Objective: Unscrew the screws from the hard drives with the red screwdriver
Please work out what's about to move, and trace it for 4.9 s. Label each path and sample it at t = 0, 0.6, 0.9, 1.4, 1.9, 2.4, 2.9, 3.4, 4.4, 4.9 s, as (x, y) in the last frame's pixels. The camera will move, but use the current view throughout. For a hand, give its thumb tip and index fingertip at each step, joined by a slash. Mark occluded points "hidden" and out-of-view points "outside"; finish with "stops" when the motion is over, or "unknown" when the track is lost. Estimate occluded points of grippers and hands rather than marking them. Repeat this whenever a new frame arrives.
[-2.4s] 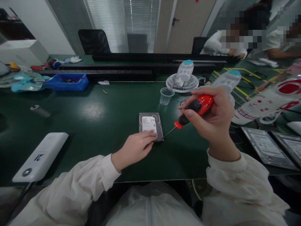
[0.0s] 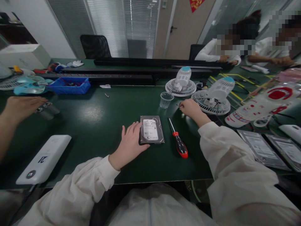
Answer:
small screw: hidden hidden hidden (177, 111) (155, 126) (142, 137) (142, 140) stops
left hand: (146, 143)/(144, 123) (146, 143)/(145, 125) (147, 143)/(145, 125) (147, 143)/(146, 126) (148, 143)/(145, 125) (145, 142)/(141, 138) (140, 142)/(141, 142) (139, 141)/(139, 142) (144, 138)/(138, 143) (143, 139)/(138, 143)
right hand: (177, 110)/(179, 105) (177, 110)/(179, 106) (176, 110)/(179, 106) (174, 111)/(175, 107) (156, 129)/(157, 130) (144, 138)/(146, 141) (143, 140)/(143, 142) (142, 139)/(143, 143) (151, 137)/(152, 142) (181, 143)/(178, 144)

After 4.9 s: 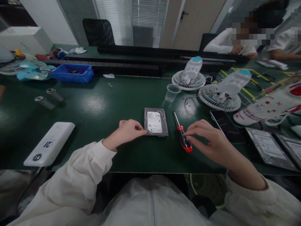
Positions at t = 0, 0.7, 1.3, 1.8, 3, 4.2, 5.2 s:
red and black screwdriver: (182, 133) (182, 133) (224, 119) hidden (160, 106) (161, 109) (161, 109)
left hand: (147, 131)/(142, 135) (145, 134)/(147, 133) (146, 134)/(142, 122) (145, 135)/(144, 130) stops
right hand: (188, 136)/(184, 137) (179, 151)/(184, 134) (224, 122)/(245, 112) unknown

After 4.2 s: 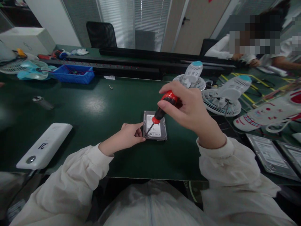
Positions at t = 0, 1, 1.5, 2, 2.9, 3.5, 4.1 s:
red and black screwdriver: (160, 114) (159, 114) (160, 113) (162, 114) (164, 111) (165, 115) (166, 114)
right hand: (158, 105)/(154, 92) (161, 106)/(160, 100) (167, 99)/(157, 92) (167, 104)/(158, 97) (166, 103)/(168, 93) (168, 106)/(169, 99) (168, 108)/(168, 94)

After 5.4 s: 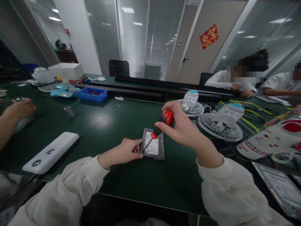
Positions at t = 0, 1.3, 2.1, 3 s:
right hand: (157, 125)/(162, 113) (157, 125)/(156, 116) (153, 128)/(155, 117) (157, 127)/(157, 118)

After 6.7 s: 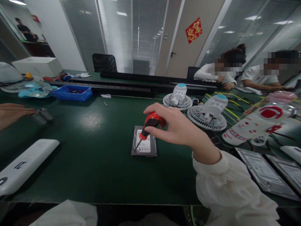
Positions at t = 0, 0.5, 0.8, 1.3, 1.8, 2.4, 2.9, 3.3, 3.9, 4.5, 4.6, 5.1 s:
right hand: (144, 130)/(144, 116) (146, 128)/(149, 118) (147, 127)/(147, 115) (147, 123)/(149, 116) (150, 122)/(148, 112) (145, 125)/(143, 110) (144, 126)/(152, 118) (146, 119)/(149, 112) (151, 125)/(145, 113) (143, 126)/(156, 123) (142, 124)/(156, 120) (147, 122)/(149, 115)

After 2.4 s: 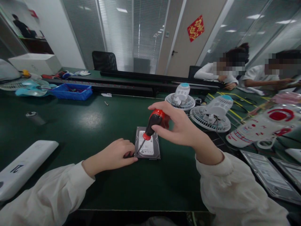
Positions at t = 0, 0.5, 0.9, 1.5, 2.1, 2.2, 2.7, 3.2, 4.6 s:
red and black screwdriver: (150, 131) (152, 133) stops
right hand: (151, 128)/(148, 112) (150, 129)/(158, 120) (152, 122)/(155, 114) (158, 128)/(151, 114) (150, 130)/(163, 126) (148, 128)/(163, 122) (154, 125)/(155, 117) (157, 131)/(155, 118) (153, 129)/(155, 119)

